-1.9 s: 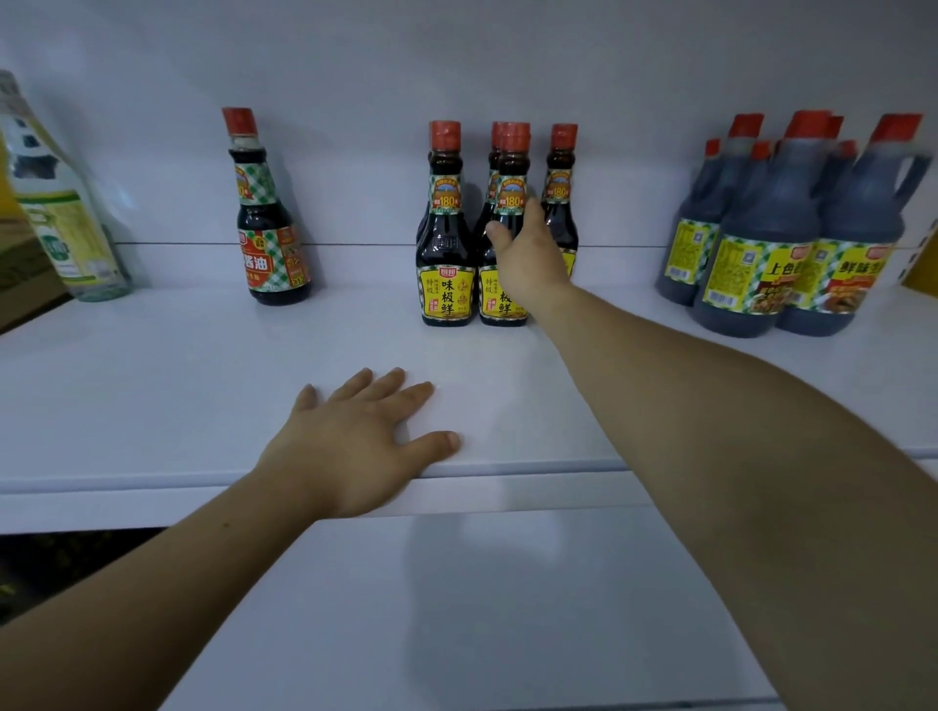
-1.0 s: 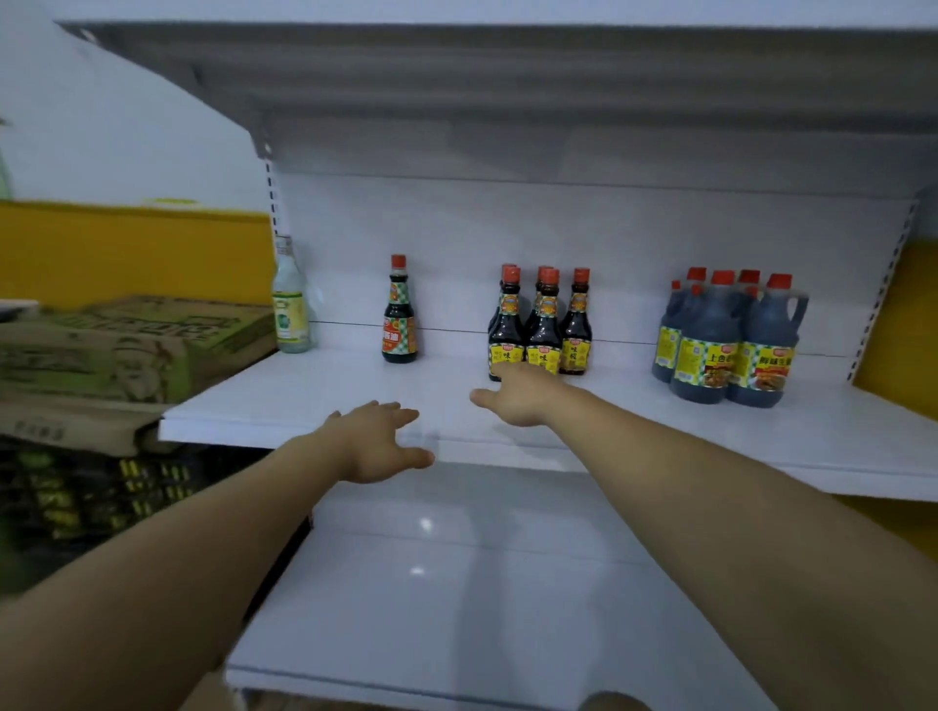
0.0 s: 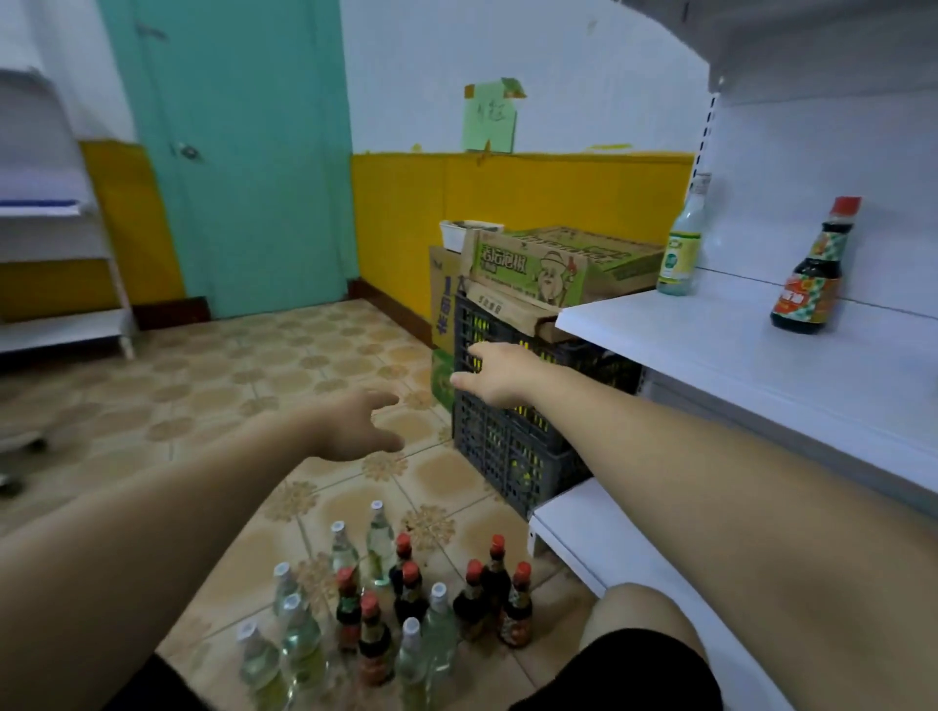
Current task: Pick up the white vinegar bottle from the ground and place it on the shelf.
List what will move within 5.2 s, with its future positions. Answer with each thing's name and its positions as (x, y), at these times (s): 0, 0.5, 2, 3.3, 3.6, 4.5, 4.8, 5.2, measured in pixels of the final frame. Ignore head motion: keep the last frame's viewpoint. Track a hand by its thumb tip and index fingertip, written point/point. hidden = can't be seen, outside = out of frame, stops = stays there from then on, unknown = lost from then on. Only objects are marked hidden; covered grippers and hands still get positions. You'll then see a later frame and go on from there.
clear white vinegar bottle: (287, 594) (287, 594) (238, 440) (606, 249) (708, 256) (710, 252) (709, 248) (707, 243)
left hand: (408, 439)/(399, 393) (274, 514)/(261, 479) (264, 496)/(245, 467) (591, 332)/(591, 262) (680, 326)/(678, 271) (653, 327)/(643, 310) stops
right hand: (448, 370)/(470, 340) (318, 453)/(341, 426) (224, 371)/(238, 358) (601, 209)/(631, 183) (699, 224)/(734, 190) (699, 242)/(744, 218) (698, 239)/(740, 218) (696, 237)/(735, 216)

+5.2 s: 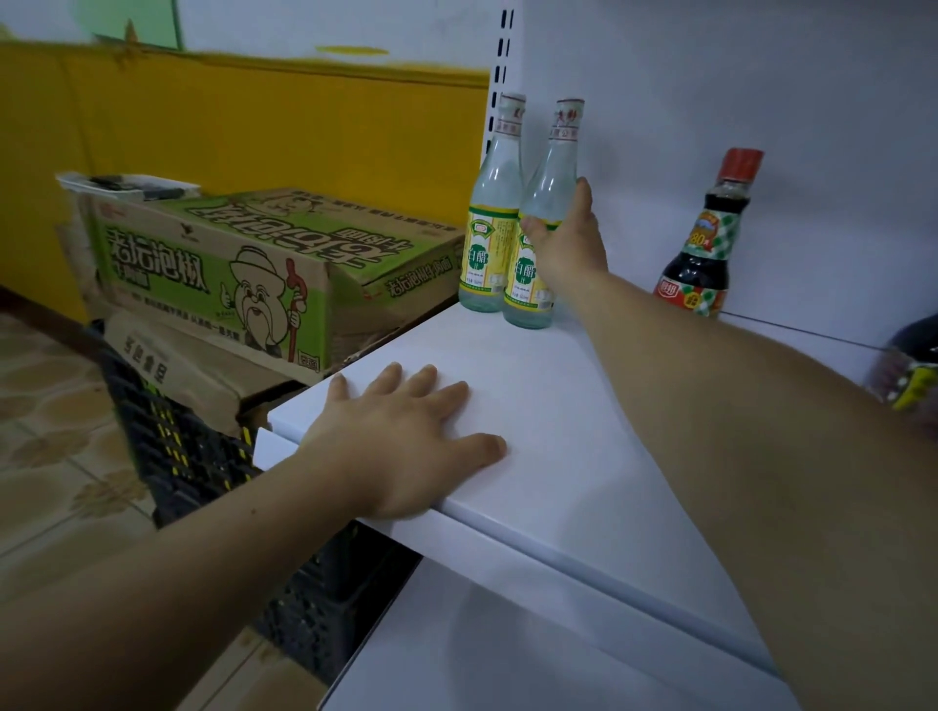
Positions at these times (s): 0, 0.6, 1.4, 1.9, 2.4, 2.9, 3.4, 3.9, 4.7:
clear white vinegar bottle: (542, 224) (563, 211) stops
right hand: (527, 215)/(578, 178) (513, 257)/(553, 237) unknown

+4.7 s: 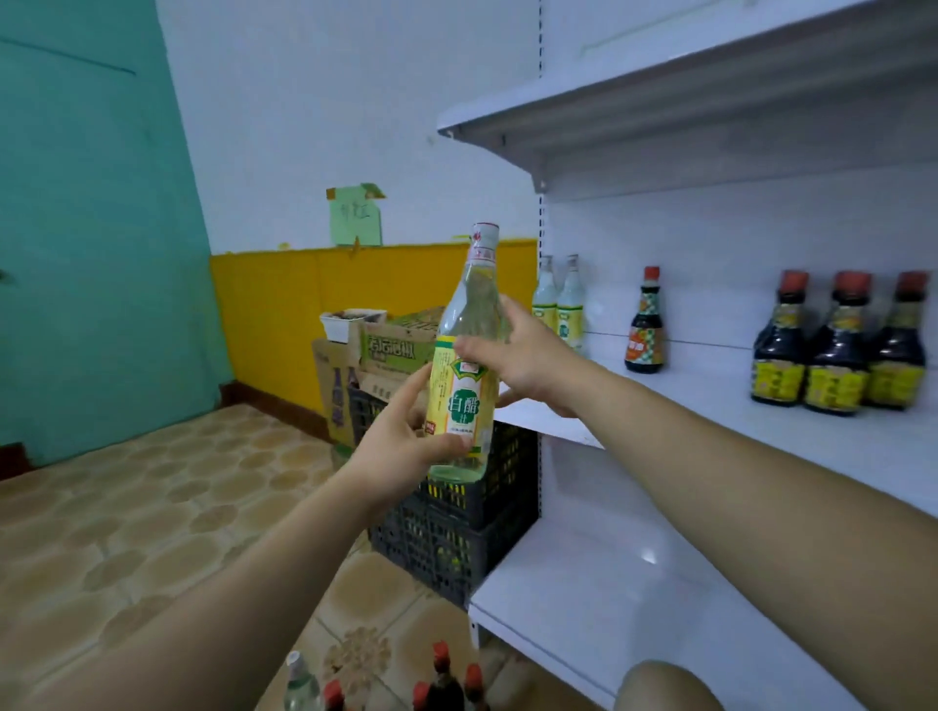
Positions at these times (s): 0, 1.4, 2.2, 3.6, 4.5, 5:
clear white vinegar bottle: (466, 367) (555, 320) (539, 312) stops
left hand: (471, 445)/(446, 363) (545, 389)/(534, 374) (543, 389)/(535, 374) (442, 485)/(424, 451) outside outside
right hand: (451, 341)/(470, 306) (544, 316)/(572, 290) (531, 307)/(558, 286) (448, 402)/(467, 379) outside/(223, 708) outside

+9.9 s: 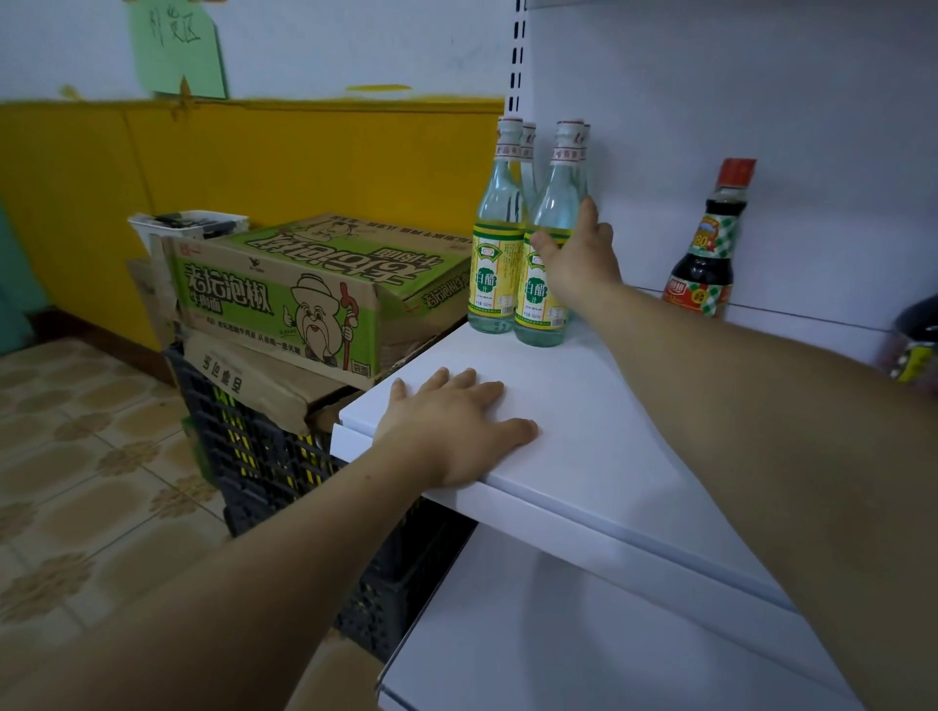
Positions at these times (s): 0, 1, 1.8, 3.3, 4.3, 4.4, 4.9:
clear white vinegar bottle: (550, 245) (565, 267) stops
left hand: (532, 418)/(504, 375) (315, 626)/(283, 468) unknown
right hand: (539, 226)/(586, 194) (351, 353)/(435, 263) unknown

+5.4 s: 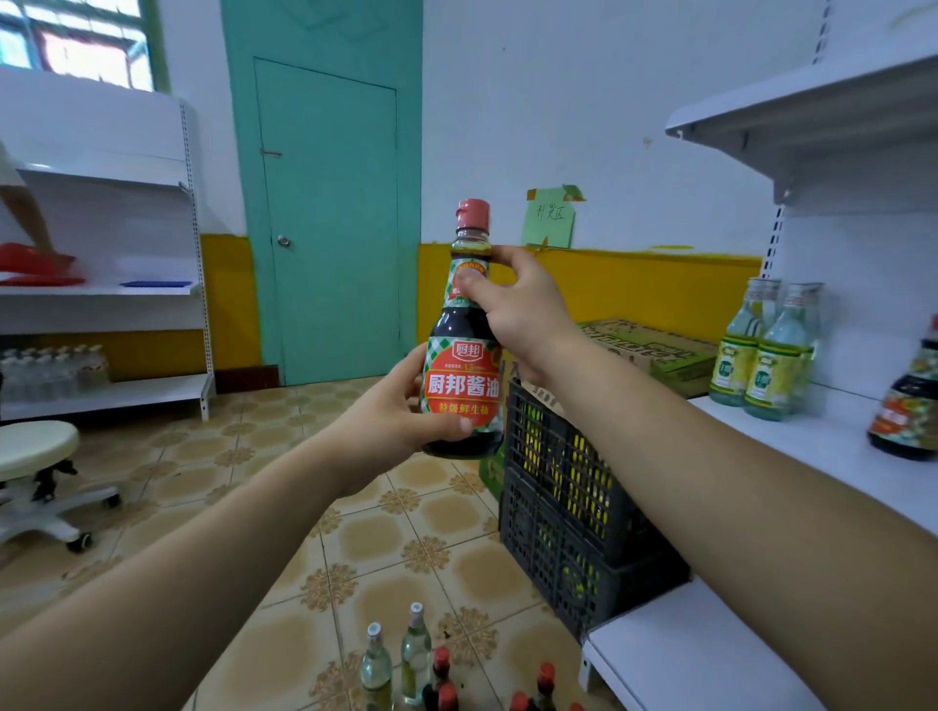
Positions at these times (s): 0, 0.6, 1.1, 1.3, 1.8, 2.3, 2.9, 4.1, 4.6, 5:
red-label soy sauce bottle: (463, 344) (560, 327) (794, 410) (937, 445) outside (914, 403) (898, 394) (901, 405) (901, 405) hidden
left hand: (477, 427)/(462, 347) (565, 410)/(546, 326) (779, 488)/(772, 405) (896, 520)/(898, 441) (873, 498)/(847, 471) (872, 497)/(847, 470) (868, 495)/(845, 470) (616, 525)/(604, 479) (403, 625)/(393, 573) (353, 661)/(336, 629)
right hand: (451, 273)/(470, 252) (568, 269)/(583, 252) (793, 373)/(828, 340) (937, 404)/outside outside (908, 387)/(924, 382) (897, 377)/(916, 375) (674, 451)/(700, 431) (469, 526)/(495, 500) (398, 595)/(416, 572)

